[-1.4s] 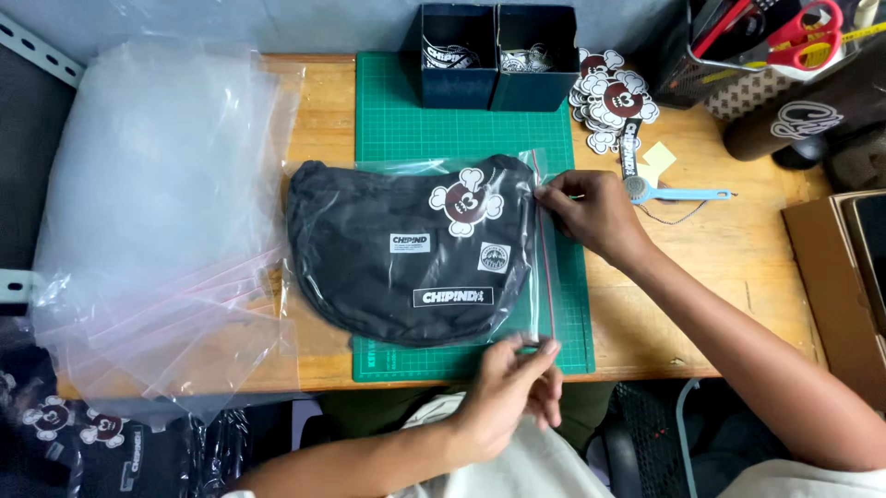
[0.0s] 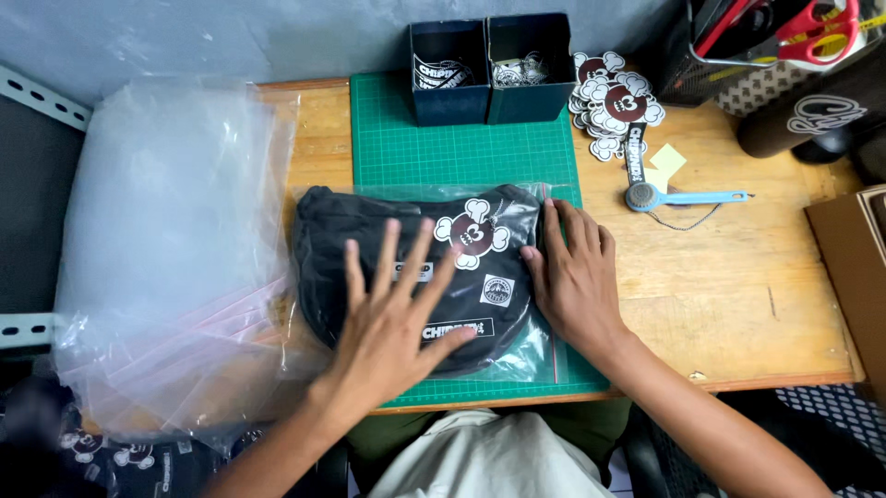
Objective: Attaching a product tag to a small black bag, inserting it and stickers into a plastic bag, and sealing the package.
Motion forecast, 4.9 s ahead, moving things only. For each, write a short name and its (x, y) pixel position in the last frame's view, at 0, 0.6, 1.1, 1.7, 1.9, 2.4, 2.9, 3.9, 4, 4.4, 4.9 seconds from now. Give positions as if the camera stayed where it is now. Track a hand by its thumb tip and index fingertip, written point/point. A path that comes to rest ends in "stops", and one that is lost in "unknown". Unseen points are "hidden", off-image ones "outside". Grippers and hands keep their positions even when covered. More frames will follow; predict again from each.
black bag in clear zip pouch: (419, 281) (415, 278) (415, 284) (422, 288) (424, 288) (427, 283) (462, 252) (158, 474) outside outside outside
left hand: (478, 334)/(458, 243) (521, 351)/(508, 275) (557, 382)/(557, 387) (565, 406)/(564, 411) (555, 406)/(561, 409) (542, 405)/(552, 408) (333, 404)/(328, 383) outside outside outside outside
right hand: (524, 247)/(545, 203) (513, 240)/(541, 222) (565, 287)/(570, 312) (557, 245)/(564, 271) (556, 234)/(564, 258) (547, 189)/(544, 201) (524, 221)/(555, 160) unknown

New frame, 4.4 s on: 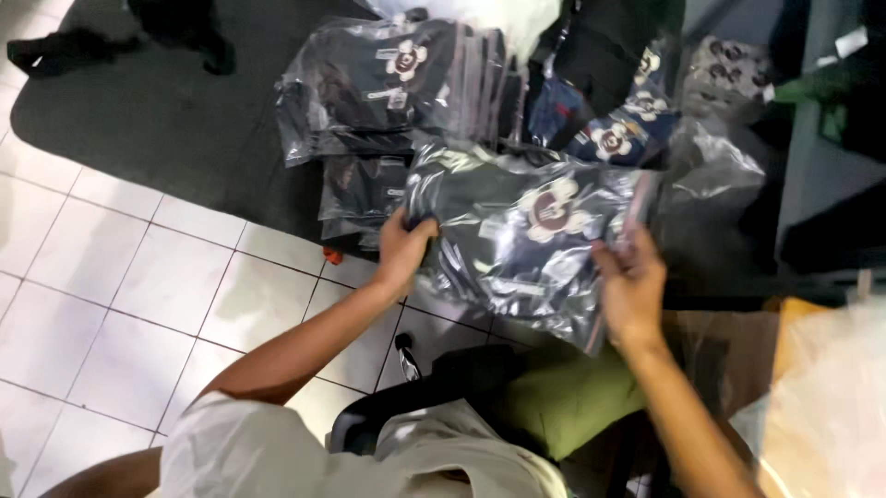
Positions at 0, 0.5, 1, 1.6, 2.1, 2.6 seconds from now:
black bag in clear zip pouch: (523, 238) (552, 257) (575, 220) stops
left hand: (437, 235)/(436, 215) (482, 249)/(468, 226) (642, 305)/(633, 316) outside outside outside
right hand: (597, 244)/(624, 216) (632, 256)/(644, 243) (689, 431)/(682, 400) outside outside outside

